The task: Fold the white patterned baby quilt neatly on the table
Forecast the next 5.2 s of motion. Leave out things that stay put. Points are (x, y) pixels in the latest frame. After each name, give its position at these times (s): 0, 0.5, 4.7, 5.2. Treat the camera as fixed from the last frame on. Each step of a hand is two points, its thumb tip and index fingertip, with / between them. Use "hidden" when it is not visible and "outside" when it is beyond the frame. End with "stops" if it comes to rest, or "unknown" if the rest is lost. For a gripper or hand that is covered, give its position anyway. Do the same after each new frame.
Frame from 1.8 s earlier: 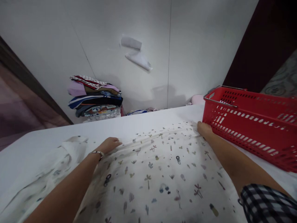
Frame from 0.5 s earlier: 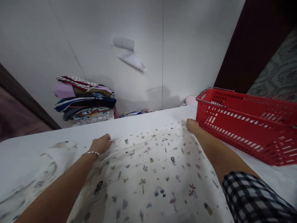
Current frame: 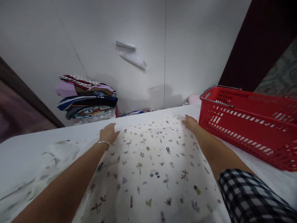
white patterned baby quilt: (132, 170) (122, 178) (124, 181) (126, 197)
left hand: (118, 131)/(116, 125) outside/(139, 219) unknown
right hand: (183, 121)/(186, 117) (213, 147)/(216, 141) (189, 133)/(190, 128) (205, 150)/(202, 143)

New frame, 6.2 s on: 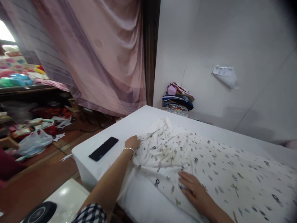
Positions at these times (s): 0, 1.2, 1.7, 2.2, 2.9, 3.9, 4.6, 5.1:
white patterned baby quilt: (204, 166) (194, 159) (200, 162) (199, 165) (235, 184) (250, 196) stops
left hand: (138, 140)/(137, 139) (153, 141)/(154, 143) (158, 124)/(155, 125) (161, 114)/(160, 113) (190, 172)/(190, 168) (189, 163)/(192, 159) (187, 163)/(191, 157) (190, 166)/(190, 168)
right hand: (183, 190)/(177, 180) (166, 133)/(166, 132) (188, 144)/(183, 148) (188, 147)/(190, 142) (199, 165)/(202, 159) (195, 176)/(189, 175) (192, 180)/(187, 178) (191, 180)/(186, 178)

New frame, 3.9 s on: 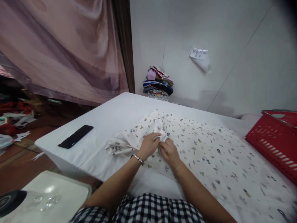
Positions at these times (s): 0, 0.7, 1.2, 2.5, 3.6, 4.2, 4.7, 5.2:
white patterned baby quilt: (197, 152) (196, 153) (196, 153) (195, 151) (165, 151) (152, 140) (139, 137) (130, 132)
left hand: (158, 138)/(162, 135) (155, 138)/(159, 133) (158, 140)/(159, 141) (156, 137)/(155, 142) (136, 130)/(136, 133) (103, 134)/(101, 136) (72, 133)/(66, 134) (34, 119)/(35, 121)
right hand: (162, 147)/(158, 147) (159, 150)/(156, 149) (158, 150)/(155, 149) (158, 152)/(153, 148) (145, 106)/(145, 105) (145, 69)/(144, 69) (135, 66)/(133, 65) (119, 62)/(117, 61)

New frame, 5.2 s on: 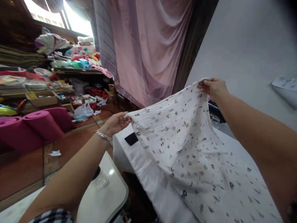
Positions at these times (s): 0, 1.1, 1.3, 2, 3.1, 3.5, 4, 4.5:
white patterned baby quilt: (200, 161) (168, 147) (168, 147) (171, 149) (177, 152) stops
left hand: (129, 113)/(130, 115) (133, 124)/(132, 126) (132, 125)/(132, 126) (130, 124)/(130, 126) stops
right hand: (203, 82)/(204, 81) (168, 109)/(170, 105) (165, 111)/(170, 108) (157, 123)/(158, 120) (175, 123)/(178, 121) (188, 124)/(187, 125) stops

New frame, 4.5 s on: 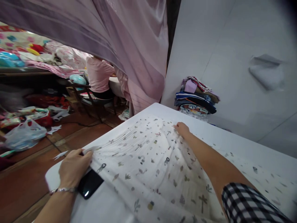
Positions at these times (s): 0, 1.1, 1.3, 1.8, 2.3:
white patterned baby quilt: (172, 177) (200, 196) (201, 198) (199, 193) (197, 185)
left hand: (89, 152)/(88, 155) (98, 136)/(97, 138) (157, 126)/(156, 125) (190, 134)/(189, 135) (192, 130)/(191, 130)
right hand: (175, 126)/(176, 127) (266, 174)/(256, 171) (244, 156)/(236, 154) (226, 150)/(224, 149) (228, 148)/(225, 149)

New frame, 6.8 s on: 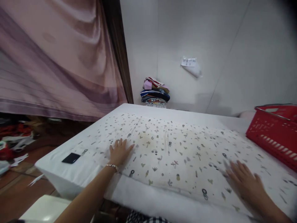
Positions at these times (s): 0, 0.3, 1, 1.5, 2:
left hand: (133, 145)/(126, 139) (131, 141)/(124, 137) (161, 130)/(156, 126) (168, 124)/(165, 120) (169, 123)/(166, 119)

